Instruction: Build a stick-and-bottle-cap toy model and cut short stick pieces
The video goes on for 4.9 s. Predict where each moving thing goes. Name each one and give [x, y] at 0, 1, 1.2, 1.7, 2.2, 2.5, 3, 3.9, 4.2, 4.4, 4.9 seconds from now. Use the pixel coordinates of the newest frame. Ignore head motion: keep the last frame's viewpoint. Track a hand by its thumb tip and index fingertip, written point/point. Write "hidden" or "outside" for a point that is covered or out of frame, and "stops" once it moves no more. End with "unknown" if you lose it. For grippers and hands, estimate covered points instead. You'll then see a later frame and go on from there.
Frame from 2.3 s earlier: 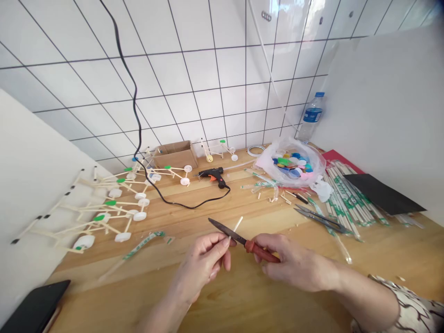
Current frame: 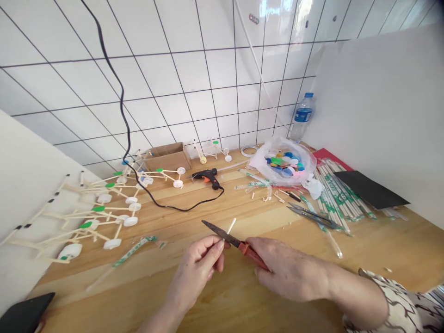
red-handled pliers: [244, 248] [244, 246] [245, 247] [244, 248] [245, 248] [245, 252] [244, 254] [242, 251] [241, 251] [241, 250] [248, 239]
right hand: [262, 272]/[250, 263] [270, 274]/[260, 271] [270, 274]/[259, 270] [268, 274]/[256, 268] [257, 274]/[255, 262] [264, 274]/[257, 261] [266, 275]/[259, 266] [265, 270]/[255, 268] [264, 269]/[254, 267] [262, 267]/[252, 265] [256, 254]/[261, 249]

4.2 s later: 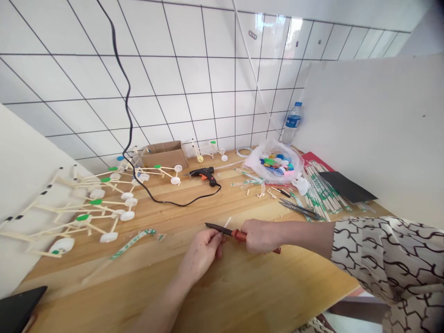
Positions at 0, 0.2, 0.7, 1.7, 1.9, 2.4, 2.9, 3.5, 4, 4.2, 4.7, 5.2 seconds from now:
red-handled pliers: [240, 235] [240, 234] [245, 226] [259, 224] stops
long wooden stick: [221, 234] [221, 234] [224, 235] [221, 227] [218, 223] [219, 224] [221, 225] [223, 229] [183, 261] [185, 261] [195, 250] [210, 201]
short wooden stick piece: hidden hidden hidden [267, 195] [231, 222] [223, 225] [224, 227] [225, 230] hidden hidden hidden [228, 221]
left hand: [223, 233]/[226, 246] [223, 232]/[226, 247] [224, 234]/[225, 247] [225, 228]/[224, 235] [221, 227]/[223, 227] [223, 229]/[224, 224] [224, 231]/[225, 227] [226, 232]/[230, 236] [226, 239]/[231, 243] [226, 242]/[231, 229] [226, 253]/[242, 240] [222, 234]/[224, 229]
right hand: [259, 253]/[249, 253] [257, 252]/[248, 251] [251, 242]/[255, 237] [261, 202]/[261, 207] [233, 223]/[235, 229] [220, 232]/[225, 237] [220, 235]/[223, 241] [219, 240]/[225, 245] [230, 238]/[233, 237] [231, 240]/[233, 246] [238, 254]/[245, 260] [230, 229]/[233, 239]

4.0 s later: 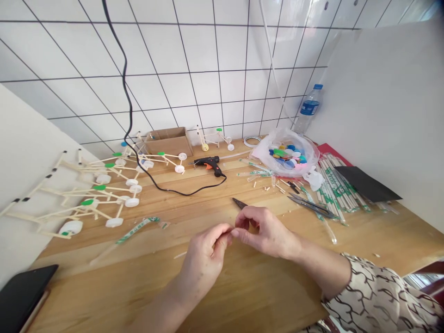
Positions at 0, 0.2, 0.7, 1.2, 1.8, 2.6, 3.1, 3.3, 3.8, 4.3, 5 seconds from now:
long wooden stick: [185, 253] [187, 253] [198, 242] [215, 192] [210, 202] [220, 203] [222, 205] [227, 209] [237, 214] [208, 204] [205, 205]
short wooden stick piece: hidden hidden hidden [233, 214] [224, 226] [227, 230] [228, 232] [230, 236] [224, 231] [219, 225] [215, 220]
left hand: [230, 233]/[236, 238] [230, 236]/[236, 223] [230, 247]/[247, 235] [227, 229]/[229, 223] [229, 225]/[227, 234] [233, 228]/[230, 240] [233, 229]/[229, 242] [235, 232]/[230, 247] [236, 239]/[235, 251] [224, 220]/[221, 227] [220, 218]/[216, 220]
right hand: [235, 233]/[238, 231] [236, 235]/[238, 241] [243, 250]/[250, 255] [235, 223]/[238, 233] [231, 236]/[229, 244] [234, 241]/[231, 248] [234, 238]/[233, 237] [234, 232]/[232, 233] [233, 237]/[239, 240] [239, 229]/[239, 231] [303, 202]/[303, 204]

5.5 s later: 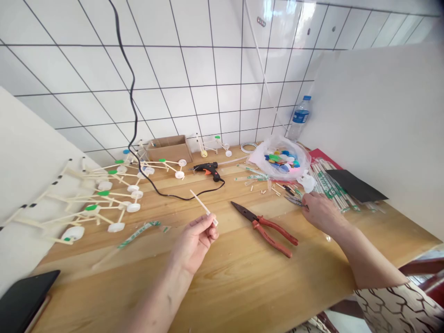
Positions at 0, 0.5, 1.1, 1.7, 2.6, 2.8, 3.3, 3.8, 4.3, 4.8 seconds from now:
long wooden stick: [204, 207] [203, 207] [212, 207] [213, 208] [217, 210] [217, 211] [217, 213] stops
metal thread snips: [298, 203] [289, 189] [227, 230] [229, 231] [231, 233] [232, 234] [231, 233] [232, 234] stops
left hand: [216, 217]/[214, 220] [215, 216]/[212, 219] [220, 222]/[214, 226] [222, 225]/[218, 224] [224, 228]/[219, 228] [224, 228]/[219, 228] [224, 230]/[220, 229] [224, 228]/[220, 231] [225, 231]/[221, 231] [226, 232]/[222, 230]
right hand: [306, 207]/[303, 204] [295, 195]/[293, 195] [234, 238]/[235, 227] [235, 240]/[237, 228] [236, 242]/[239, 234] [237, 243]/[240, 234] [236, 241]/[238, 229] [238, 240]/[240, 233] stops

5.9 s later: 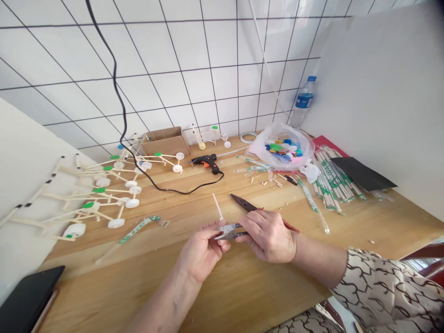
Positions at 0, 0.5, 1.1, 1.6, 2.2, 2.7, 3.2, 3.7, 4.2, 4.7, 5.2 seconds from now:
long wooden stick: [219, 210] [219, 210] [219, 209] [219, 209] [221, 211] [220, 210] [198, 199] [197, 197] [203, 201] [214, 207] [216, 209]
short wooden stick piece: hidden hidden hidden hidden hidden hidden [213, 216] [217, 219] [215, 218] [222, 224] [223, 226]
metal thread snips: [234, 231] [234, 232] [236, 232] [236, 231] [237, 232] [238, 232] [265, 186] [282, 187] [249, 206] [238, 227] [238, 228]
left hand: [225, 230]/[221, 226] [226, 229]/[220, 228] [226, 230]/[220, 228] [225, 231]/[218, 228] [226, 230]/[220, 227] [227, 230]/[219, 230] [216, 211]/[212, 216] [220, 216]/[217, 222] [219, 213]/[214, 217] [224, 218]/[220, 223] [225, 219]/[221, 223]
right hand: [240, 239]/[241, 229] [240, 239]/[240, 228] [240, 240]/[241, 228] [239, 238]/[241, 226] [240, 238]/[243, 230] [241, 237]/[244, 229] [263, 192]/[267, 193] [283, 189]/[287, 190] [255, 209]/[251, 199] [242, 233]/[243, 228] [241, 234]/[243, 229]

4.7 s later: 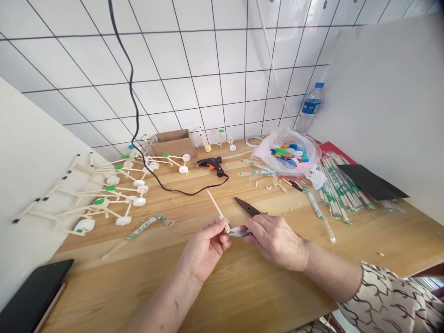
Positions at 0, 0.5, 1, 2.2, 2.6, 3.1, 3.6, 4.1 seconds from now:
long wooden stick: [219, 210] [221, 212] [222, 212] [226, 214] [225, 215] [214, 204] [232, 208] [248, 222]
short wooden stick piece: [226, 228] [227, 229] [228, 229] hidden [230, 232] [228, 228] [234, 232] hidden
metal thread snips: [243, 231] [242, 232] [243, 232] [241, 239] [253, 216] [300, 199] [315, 204] [315, 204]
left hand: [228, 221]/[224, 226] [229, 222]/[225, 226] [231, 224]/[226, 228] [233, 227]/[226, 234] [233, 227]/[228, 233] [231, 223]/[227, 228] [240, 235]/[239, 244] [240, 242]/[244, 252]
right hand: [246, 237]/[246, 232] [245, 238]/[246, 233] [245, 238]/[247, 234] [244, 244]/[246, 238] [252, 222]/[255, 223] [300, 201]/[305, 203] [242, 231]/[242, 227] [239, 237]/[241, 240]

